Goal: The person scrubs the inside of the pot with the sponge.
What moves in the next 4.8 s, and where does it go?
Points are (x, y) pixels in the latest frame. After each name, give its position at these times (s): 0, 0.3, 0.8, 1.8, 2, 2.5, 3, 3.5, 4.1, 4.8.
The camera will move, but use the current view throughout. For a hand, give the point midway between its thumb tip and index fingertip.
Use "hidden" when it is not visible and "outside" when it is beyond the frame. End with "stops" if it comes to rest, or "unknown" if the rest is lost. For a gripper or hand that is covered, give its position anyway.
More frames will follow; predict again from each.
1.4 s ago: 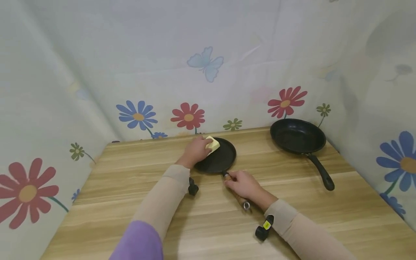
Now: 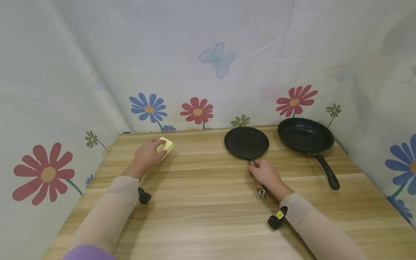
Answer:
yellow sponge: (165, 146) (154, 150) (142, 154) (126, 163) (126, 163) (126, 162) (133, 157) (145, 150) (158, 139) (184, 130)
deep black frying pan with black handle: (306, 136) (306, 136) (306, 136) (305, 135) (306, 135) (304, 135) (286, 123) (253, 120) (219, 127) (201, 140)
left hand: (163, 146) (153, 149) (142, 152) (126, 159) (126, 159) (126, 159) (133, 154) (144, 148) (156, 138) (181, 130)
right hand: (247, 168) (253, 168) (263, 153) (310, 159) (310, 159) (307, 158) (292, 149) (260, 144) (229, 153) (212, 165)

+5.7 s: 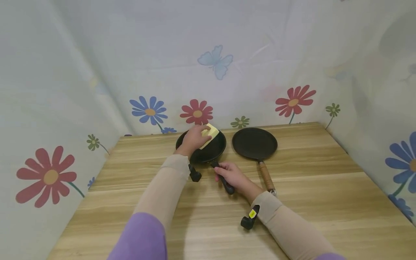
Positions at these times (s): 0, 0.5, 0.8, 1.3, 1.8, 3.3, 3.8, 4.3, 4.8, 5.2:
yellow sponge: (210, 134) (217, 138) (219, 139) (221, 142) (221, 149) (209, 157) (217, 150) (219, 145) (217, 150) (220, 147)
left hand: (207, 133) (214, 137) (216, 142) (214, 149) (215, 154) (203, 157) (213, 152) (215, 148) stops

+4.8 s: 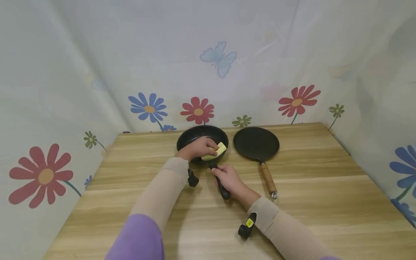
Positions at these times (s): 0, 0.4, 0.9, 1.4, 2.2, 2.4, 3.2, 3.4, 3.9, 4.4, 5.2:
yellow sponge: (218, 150) (221, 147) (225, 142) (225, 141) (221, 138) (219, 138) (213, 135) (210, 134) (203, 134) (195, 135) (198, 133)
left hand: (214, 151) (216, 148) (220, 145) (220, 145) (214, 142) (212, 141) (206, 137) (204, 137) (197, 137) (187, 139) (191, 136)

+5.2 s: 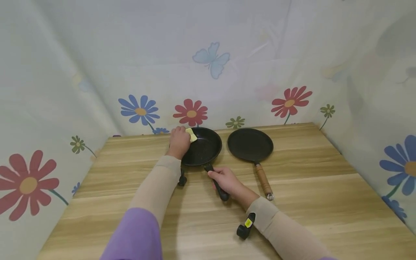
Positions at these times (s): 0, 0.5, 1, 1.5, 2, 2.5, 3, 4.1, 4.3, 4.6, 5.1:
yellow sponge: (191, 135) (205, 138) (211, 147) (210, 153) (203, 158) (192, 161) (183, 156) (182, 143) (183, 143) (186, 142) (193, 143)
left hand: (184, 139) (200, 140) (207, 148) (205, 155) (199, 159) (188, 162) (177, 156) (176, 142) (176, 143) (177, 144) (184, 144)

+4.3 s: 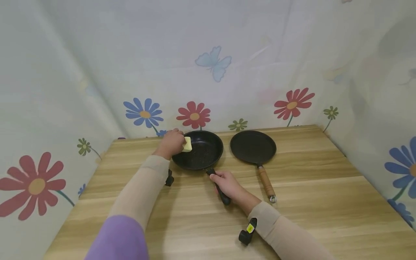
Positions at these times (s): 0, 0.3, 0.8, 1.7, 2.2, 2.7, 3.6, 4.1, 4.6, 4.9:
yellow sponge: (187, 144) (189, 144) (196, 145) (207, 146) (212, 149) (213, 153) (208, 159) (201, 161) (207, 159) (210, 156)
left hand: (179, 144) (180, 145) (187, 145) (202, 146) (207, 150) (207, 154) (202, 161) (197, 163) (203, 161) (205, 158)

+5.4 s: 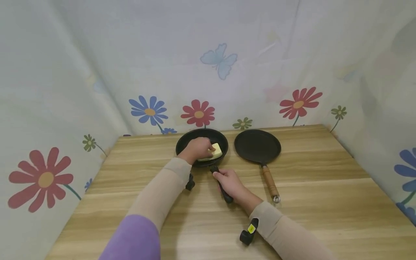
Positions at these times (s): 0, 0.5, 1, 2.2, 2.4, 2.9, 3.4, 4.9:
yellow sponge: (214, 151) (209, 146) (206, 144) (200, 156) (204, 158) (210, 160) (209, 160) (195, 149)
left hand: (210, 152) (205, 147) (200, 146) (191, 157) (195, 162) (207, 160) (204, 163) (189, 149)

